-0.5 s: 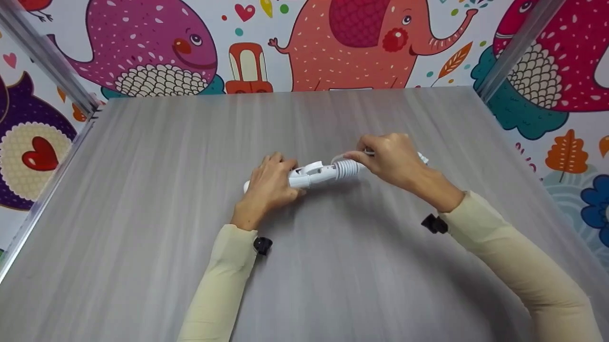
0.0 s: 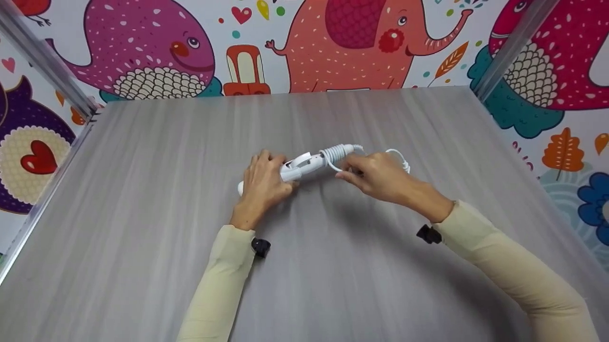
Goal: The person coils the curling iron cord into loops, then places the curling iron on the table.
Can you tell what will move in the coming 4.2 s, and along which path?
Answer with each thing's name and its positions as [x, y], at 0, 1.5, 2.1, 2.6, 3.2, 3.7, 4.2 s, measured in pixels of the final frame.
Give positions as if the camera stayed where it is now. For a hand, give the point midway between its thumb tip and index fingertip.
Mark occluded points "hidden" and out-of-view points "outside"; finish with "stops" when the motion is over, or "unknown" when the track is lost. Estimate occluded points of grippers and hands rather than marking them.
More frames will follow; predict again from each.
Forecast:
white curling iron with cord: [301, 168] [313, 173] [319, 187] [309, 182] [306, 186] [288, 159] [289, 152]
left hand: [291, 176] [298, 189] [302, 198] [297, 192] [291, 194] [277, 170] [283, 166]
right hand: [341, 181] [350, 172] [340, 170] [337, 169] [328, 174] [327, 177] [332, 176]

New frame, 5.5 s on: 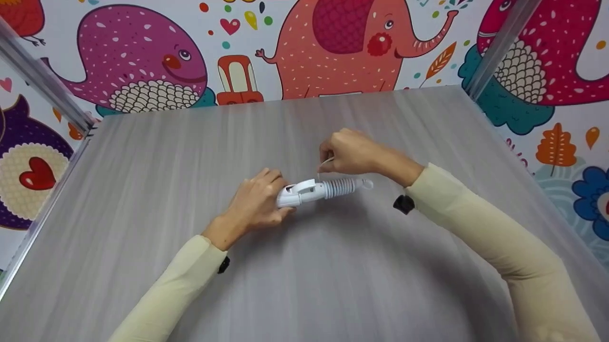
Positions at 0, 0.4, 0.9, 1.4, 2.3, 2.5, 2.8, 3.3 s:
white curling iron with cord: [304, 194] [294, 182] [288, 179] [289, 179] [313, 213] [314, 212] [316, 214] [311, 203]
left hand: [289, 202] [280, 192] [278, 192] [282, 193] [298, 221] [299, 221] [303, 220] [301, 211]
right hand: [321, 175] [318, 174] [317, 188] [315, 199] [332, 210] [330, 208] [323, 207] [320, 188]

